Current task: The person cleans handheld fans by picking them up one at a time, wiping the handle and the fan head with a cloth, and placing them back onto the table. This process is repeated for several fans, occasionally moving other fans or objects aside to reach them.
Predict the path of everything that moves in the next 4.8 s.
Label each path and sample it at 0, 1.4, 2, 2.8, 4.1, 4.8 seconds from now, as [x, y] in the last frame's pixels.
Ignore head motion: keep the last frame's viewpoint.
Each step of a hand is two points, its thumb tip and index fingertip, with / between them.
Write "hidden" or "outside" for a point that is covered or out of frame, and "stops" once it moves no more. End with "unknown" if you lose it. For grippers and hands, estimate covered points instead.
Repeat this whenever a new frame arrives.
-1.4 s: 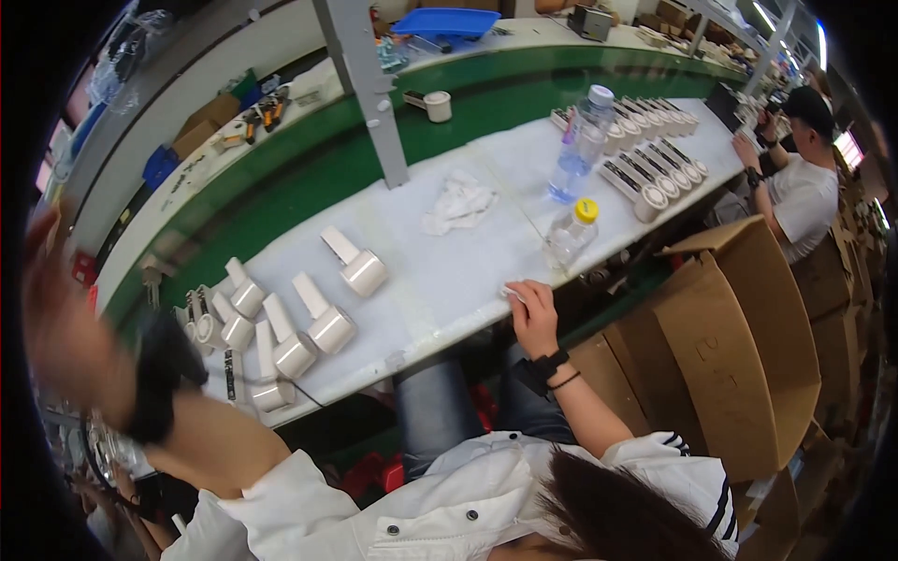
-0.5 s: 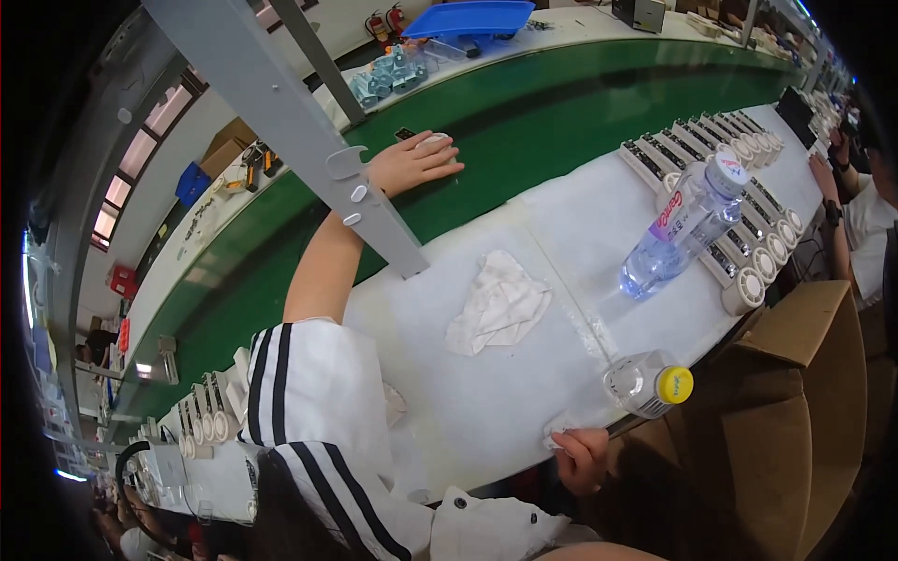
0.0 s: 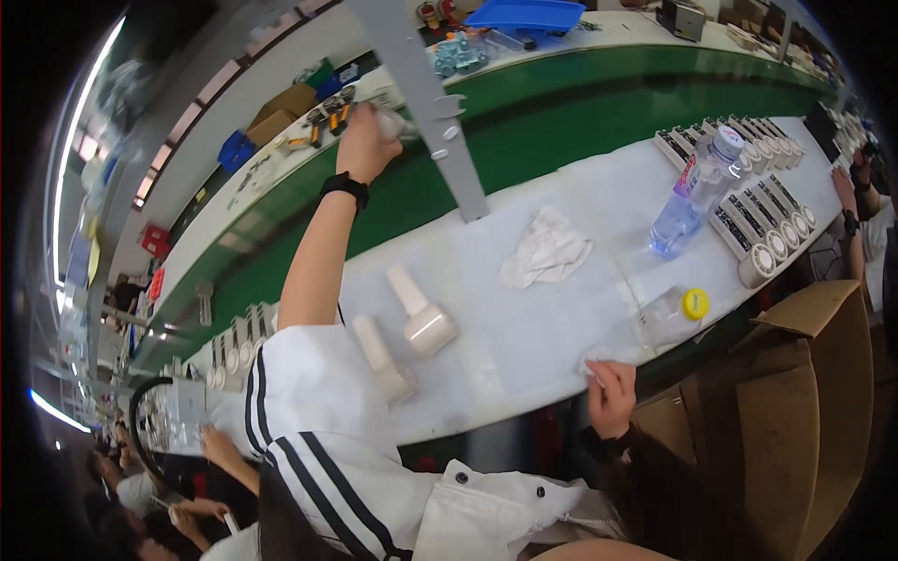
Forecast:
white handheld fan: [387, 123] [454, 492] [484, 528] [523, 515] [442, 476] [430, 476]
small white wiping cloth: [589, 365] [498, 455] [553, 455] [611, 463] [585, 446] [536, 390]
left hand: [398, 136]/[382, 114] [467, 474]/[431, 424] [504, 532]/[457, 465] [517, 520]/[531, 549] [395, 490]/[433, 448] [435, 497]/[401, 454]
right hand: [596, 376]/[592, 363] [518, 438]/[519, 426] [559, 458]/[556, 468] [581, 492]/[588, 490] [606, 460]/[613, 430] [555, 392]/[552, 380]

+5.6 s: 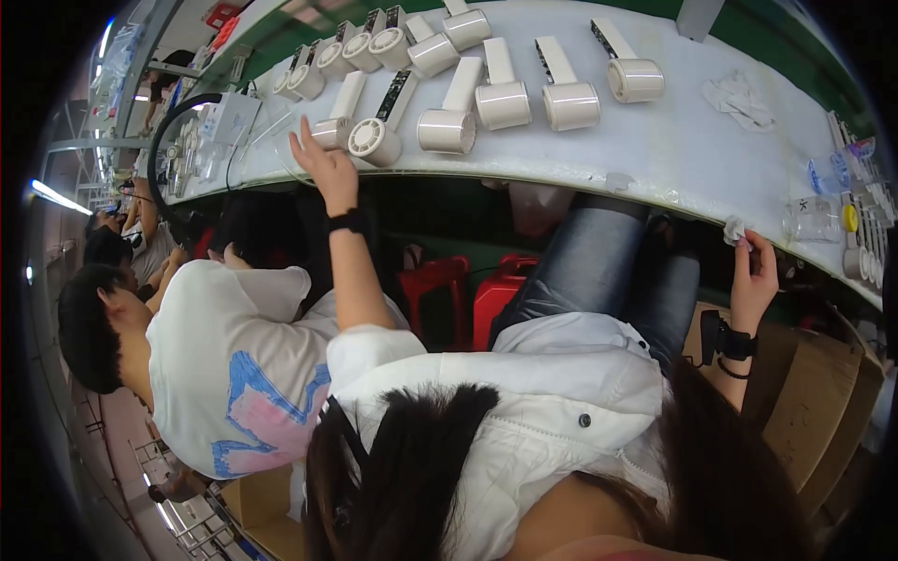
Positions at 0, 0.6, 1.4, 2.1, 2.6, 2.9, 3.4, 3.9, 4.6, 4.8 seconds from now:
small white wiping cloth: [734, 230] [734, 237] [710, 228] [725, 151] [720, 153] [723, 153] [722, 156] [743, 166] [802, 241] [813, 260]
white handheld fan: [450, 121] [449, 108] [435, 103] stops
white handheld fan: [502, 95] [502, 95] [496, 93] [485, 113] stops
white handheld fan: [568, 97] [568, 97] [574, 92] [541, 92] stops
white handheld fan: [630, 72] [630, 72] [630, 72] [630, 72] [578, 68] [604, 81] stops
left hand: [338, 144]/[311, 115] [473, 131]/[464, 106] [604, 126]/[597, 75] [636, 134]/[646, 77] [593, 109]/[610, 78] [777, 147]/[806, 75] unknown
right hand: [746, 240]/[748, 230] [744, 246]/[748, 235] [725, 227]/[730, 218] [740, 147]/[743, 145] [733, 148]/[735, 147] [734, 147]/[737, 145] [733, 153]/[736, 152] [760, 169]/[763, 161] [860, 251]/[864, 281] [854, 249]/[852, 279]

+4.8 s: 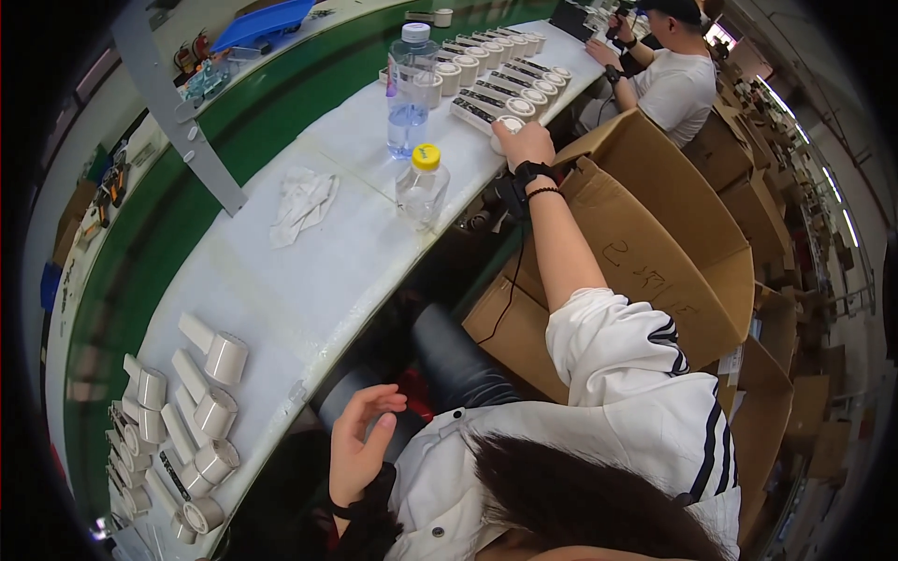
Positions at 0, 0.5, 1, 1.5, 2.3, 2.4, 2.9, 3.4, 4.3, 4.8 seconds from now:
small white wiping cloth: [473, 195] [528, 176] [483, 375] [443, 353] [432, 333] [431, 387] [492, 286] [413, 379] [428, 305] [505, 147]
white handheld fan: [497, 128] [508, 132] [436, 300] [441, 374] [435, 391] [432, 387] [421, 388] [400, 391] [209, 289] [235, 292]
left hand: [398, 420]/[398, 390] [408, 405]/[413, 381] [469, 351]/[419, 305] [461, 397]/[421, 370] [463, 422]/[419, 391] [464, 422]/[416, 390] [441, 405]/[400, 396] [417, 408]/[424, 420] [272, 276]/[229, 266] [316, 332]/[281, 307]
right hand: [495, 126]/[523, 136] [529, 127]/[531, 147] [483, 311]/[452, 313] [459, 349]/[437, 345] [452, 355]/[433, 343] [451, 358]/[433, 349] [511, 283]/[504, 275] [435, 351]/[429, 350] [438, 283]/[435, 277] [512, 127]/[511, 126]

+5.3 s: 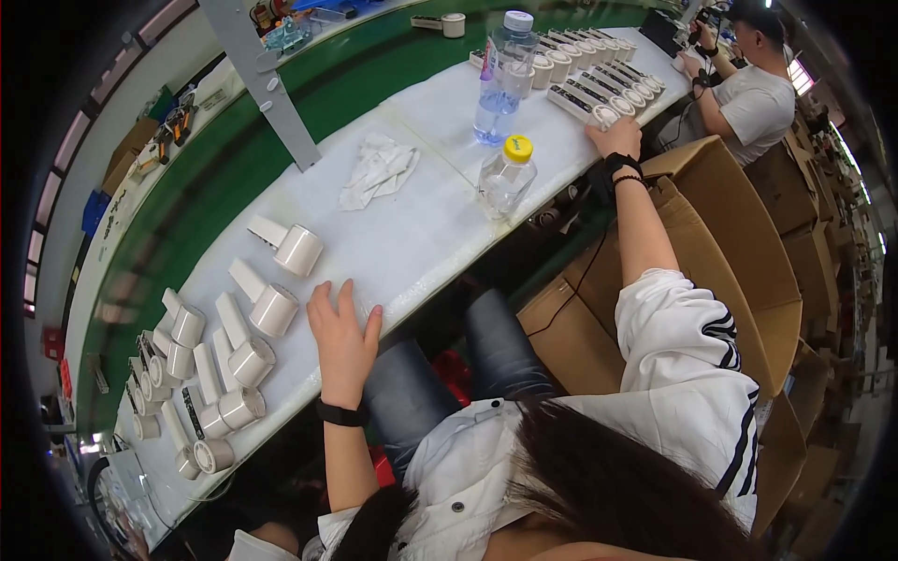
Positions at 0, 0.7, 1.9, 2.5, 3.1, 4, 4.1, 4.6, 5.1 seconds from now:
small white wiping cloth: [596, 174] [614, 242] [395, 307] [434, 327] [409, 350] [385, 392] [387, 346] [397, 349] [401, 387]
white handheld fan: [592, 112] [615, 148] [411, 352] [419, 352] [431, 386] [417, 416] stops
left hand: [373, 309]/[350, 282] [485, 319]/[450, 250] [431, 390]/[392, 360] [445, 389]/[407, 364] [429, 400]/[419, 382] [418, 443]/[401, 414] [420, 440]/[402, 411] stops
right hand: [592, 123]/[622, 124] [637, 160]/[582, 165] [433, 332]/[397, 325] [451, 292]/[429, 286] [446, 353]/[406, 340] [427, 408]/[390, 382] [428, 396]/[393, 387] [437, 377]/[409, 376] [445, 375]/[418, 376]

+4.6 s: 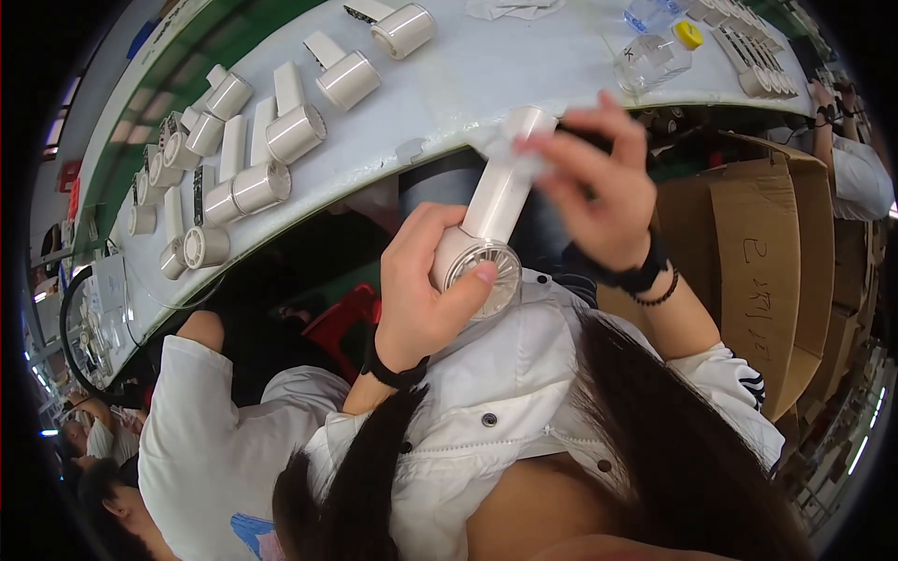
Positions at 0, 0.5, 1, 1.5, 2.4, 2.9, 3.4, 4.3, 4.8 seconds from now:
small white wiping cloth: [505, 149] [485, 199] [526, 264] [530, 193] [533, 235] [527, 240] [514, 248] [511, 195] [529, 175]
white handheld fan: [485, 241] [488, 246] [489, 247] [489, 236] [503, 243] [502, 243] [500, 246] [504, 246] [508, 244]
left hand: [490, 274]/[474, 230] [490, 273]/[477, 232] [486, 290]/[469, 228] [496, 278]/[470, 214] [512, 287]/[484, 219] [508, 288]/[482, 220] [506, 290]/[480, 222] [509, 291]/[481, 227] [514, 287]/[486, 226]
right hand: [534, 203]/[512, 182] [538, 208]/[522, 188] [534, 238]/[517, 228] [531, 189]/[538, 131] [543, 209]/[496, 161] [541, 216]/[499, 163] [535, 229]/[498, 165] [514, 195]/[492, 169] [527, 179]/[494, 169]

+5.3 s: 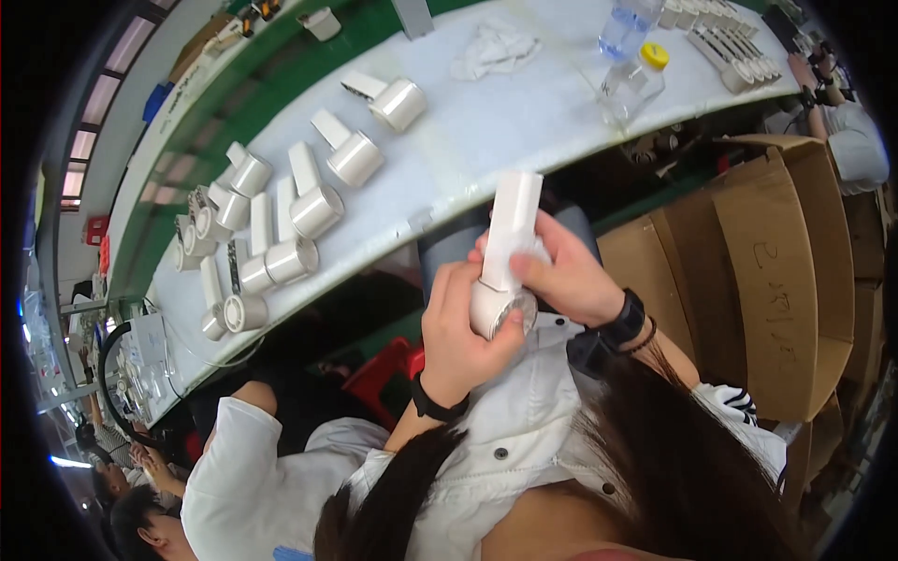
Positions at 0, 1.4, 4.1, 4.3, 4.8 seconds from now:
small white wiping cloth: [525, 252] hidden [632, 222] [644, 205] [636, 213]
white handheld fan: [505, 278] [564, 207] [596, 259] [591, 253] [558, 258]
white handheld fan: [320, 22] [348, 29] [404, 61] stops
left hand: [521, 318]/[488, 270] [350, 35]/[334, 17] unknown
right hand: [531, 226]/[499, 225] [588, 151]/[555, 167] [645, 206]/[598, 205] [650, 199]/[600, 185] [628, 213]/[638, 185]

